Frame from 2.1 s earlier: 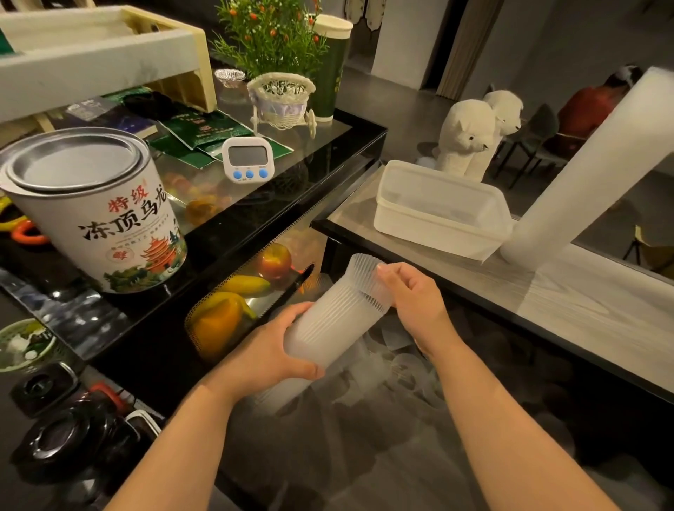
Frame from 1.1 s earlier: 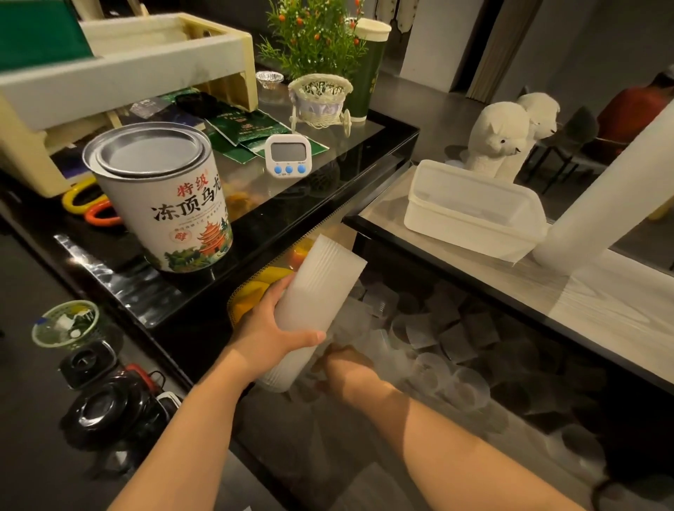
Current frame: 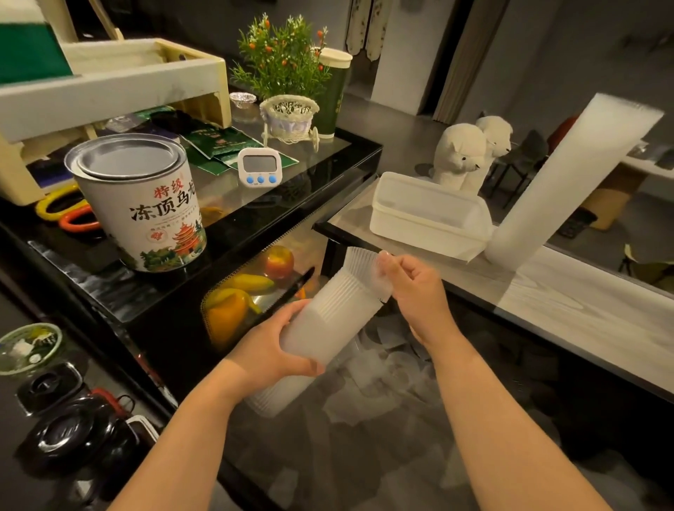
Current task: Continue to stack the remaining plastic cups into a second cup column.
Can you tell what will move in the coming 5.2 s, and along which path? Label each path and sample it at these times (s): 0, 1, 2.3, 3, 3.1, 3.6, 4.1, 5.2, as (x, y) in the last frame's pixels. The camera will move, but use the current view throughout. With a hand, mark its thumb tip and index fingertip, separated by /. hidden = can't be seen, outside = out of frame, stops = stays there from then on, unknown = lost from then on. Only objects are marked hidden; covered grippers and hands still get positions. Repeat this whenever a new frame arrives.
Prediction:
tall stack of ribbed plastic cups: (318, 337) (305, 318) (325, 337) (338, 337) (339, 337) (325, 325) (296, 337) (321, 350)
clear ribbed plastic cup: hidden hidden (399, 334) (403, 281) (402, 279) hidden hidden hidden
left hand: (324, 367)/(313, 302) (320, 337)/(299, 285) (331, 369)/(321, 307) (334, 373)/(335, 311) (336, 372)/(335, 310) (332, 354)/(324, 292) (307, 359)/(288, 301) (324, 383)/(325, 317)
right hand: (383, 252)/(373, 272) (347, 257)/(330, 250) (407, 330)/(413, 346) (420, 262)/(410, 281) (415, 259)/(405, 278) (385, 263)/(363, 250) (338, 353)/(337, 327) (395, 280)/(383, 293)

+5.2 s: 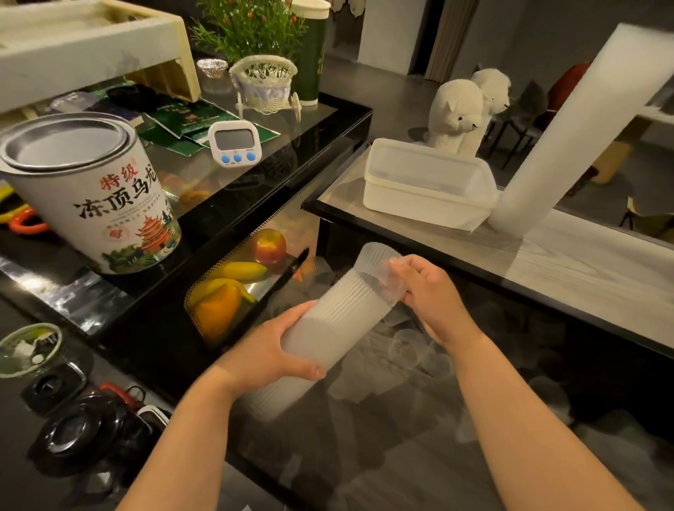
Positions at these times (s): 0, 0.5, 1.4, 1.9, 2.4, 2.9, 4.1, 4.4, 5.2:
tall stack of ribbed plastic cups: (319, 340) (322, 334) (271, 331) (275, 339) (317, 331) (312, 324) (265, 320) (274, 324) (332, 316)
clear ribbed plastic cup: hidden hidden hidden (336, 349) (412, 246) (361, 250) hidden hidden hidden
clear ribbed plastic cup: hidden hidden hidden hidden hidden hidden (293, 385) (325, 341) (397, 248)
left hand: (324, 376)/(321, 304) (331, 369)/(321, 295) (292, 355)/(249, 297) (294, 369)/(263, 304) (319, 373)/(311, 301) (319, 361)/(308, 294) (277, 357)/(253, 285) (284, 365)/(266, 291) (327, 359)/(324, 291)
right hand: (394, 260)/(382, 274) (384, 259)/(371, 225) (313, 372)/(302, 326) (334, 363)/(338, 328) (445, 236)/(425, 256) (385, 244)/(376, 261) (307, 390)/(311, 369) (334, 346)/(335, 349) (401, 239)/(406, 251)

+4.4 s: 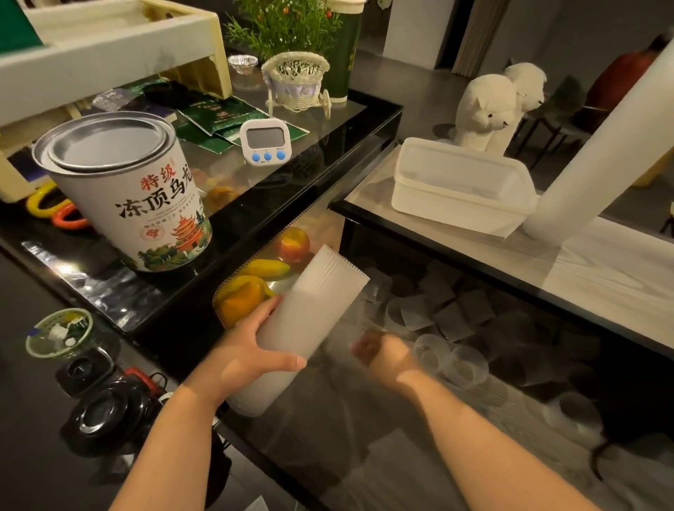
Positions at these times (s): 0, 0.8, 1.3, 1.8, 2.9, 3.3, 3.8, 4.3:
tall stack of ribbed plastic cups: (300, 327) (358, 321) (382, 311) (385, 307) (400, 337) (401, 345) (408, 343) (390, 347)
clear ribbed plastic cup: (348, 343) (430, 255) hidden hidden hidden hidden hidden hidden
clear ribbed plastic cup: (431, 354) (431, 354) (431, 354) (434, 344) (461, 294) (421, 308) hidden hidden
left hand: (311, 369)/(292, 291) (352, 364)/(351, 295) (381, 351)/(379, 280) (385, 349)/(365, 266) (407, 372)/(395, 316) (404, 373)/(399, 319) (424, 366)/(415, 313) (408, 362)/(388, 310)
right hand: (356, 349)/(358, 352) (436, 245)/(439, 257) (462, 254)/(449, 226) (428, 334)/(431, 328) (458, 288)/(472, 282) (415, 303)/(408, 273) (424, 292)/(420, 269) (466, 373)/(470, 370)

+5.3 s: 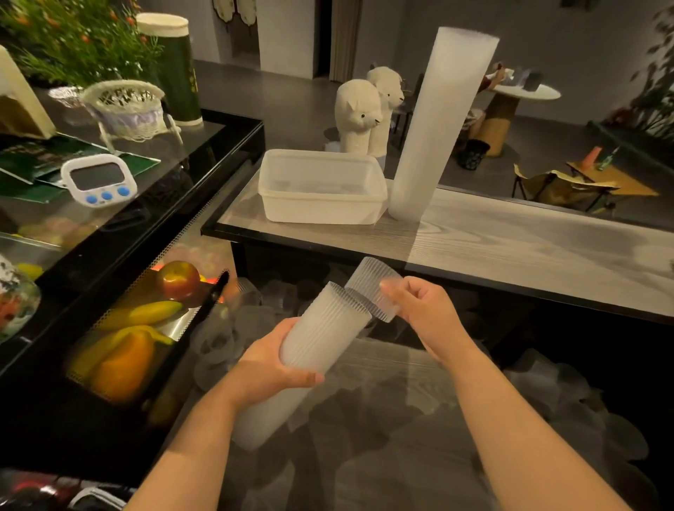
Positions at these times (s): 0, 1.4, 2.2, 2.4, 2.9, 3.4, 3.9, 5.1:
tall stack of ribbed plastic cups: (303, 360) (287, 335) (294, 346) (298, 360) (289, 372) (264, 360) (261, 348) (280, 377)
clear ribbed plastic cup: hidden (361, 311) (376, 295) (379, 298) (340, 306) hidden hidden hidden
left hand: (323, 379)/(309, 325) (309, 343)/(287, 302) (311, 360)/(298, 313) (315, 379)/(305, 325) (306, 392)/(295, 336) (284, 369)/(266, 326) (280, 361)/(258, 316) (303, 396)/(285, 337)
right hand: (380, 282)/(382, 303) (366, 313)/(374, 318) (391, 286)/(381, 292) (397, 292)/(384, 298) (351, 309)/(343, 310) (335, 284)/(331, 281) (323, 322)/(321, 316) (400, 287)/(389, 294)

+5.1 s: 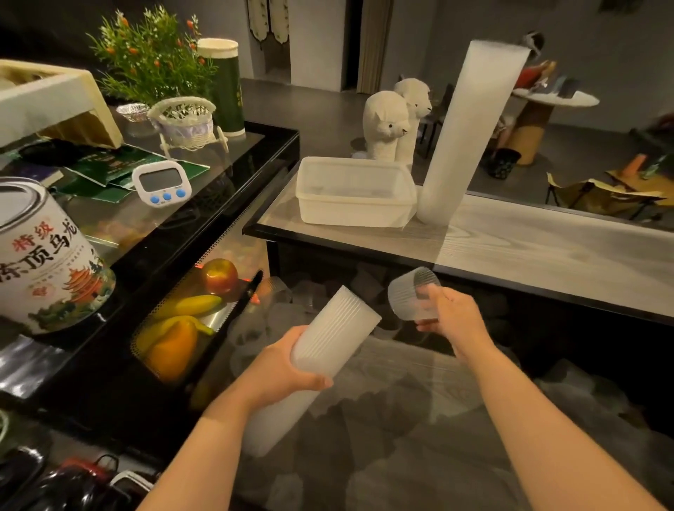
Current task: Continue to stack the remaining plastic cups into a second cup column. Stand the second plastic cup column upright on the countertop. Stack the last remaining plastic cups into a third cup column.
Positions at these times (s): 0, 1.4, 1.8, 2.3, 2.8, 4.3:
tall stack of ribbed plastic cups: (313, 367) (511, 223) (596, 129) (513, 155) stops
left hand: (334, 385)/(317, 330) (550, 246)/(497, 181) (532, 207)/(485, 156) (468, 234)/(450, 202) (370, 283)/(358, 259) (259, 322)/(255, 322)
right hand: (429, 287)/(417, 293) (511, 226)/(558, 150) (574, 134)/(639, 65) (500, 156)/(552, 106) (540, 157)/(586, 128) (288, 323)/(288, 316)

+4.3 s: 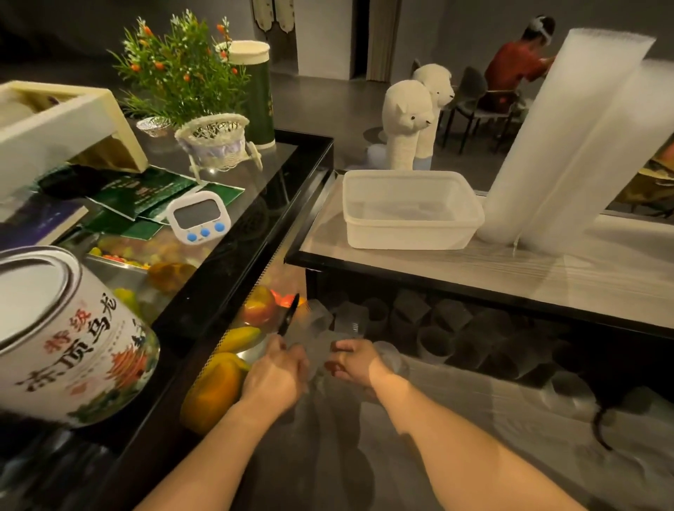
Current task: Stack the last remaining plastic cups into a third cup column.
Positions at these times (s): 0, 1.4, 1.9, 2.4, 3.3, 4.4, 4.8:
clear ribbed plastic cup: (301, 348) (333, 347) (335, 359) (325, 357) (325, 349) (325, 350) (333, 357)
clear ribbed plastic cup: (329, 353) (366, 335) hidden hidden hidden hidden hidden
clear ribbed plastic cup: hidden hidden hidden (378, 369) (339, 349) hidden hidden
clear ribbed plastic cup: hidden hidden hidden (350, 319) (350, 319) (357, 326) (343, 354)
left hand: (305, 358)/(298, 357) (351, 371)/(335, 315) (348, 391)/(342, 328) (335, 382)/(317, 336) (340, 378)/(328, 306) (337, 382)/(316, 309) (341, 393)/(340, 313)
right hand: (336, 357)/(333, 348) (378, 336)/(374, 313) (350, 347)/(337, 335) (386, 389)/(383, 380) (333, 342)/(324, 345) (367, 319)/(358, 324) (349, 360)/(344, 356)

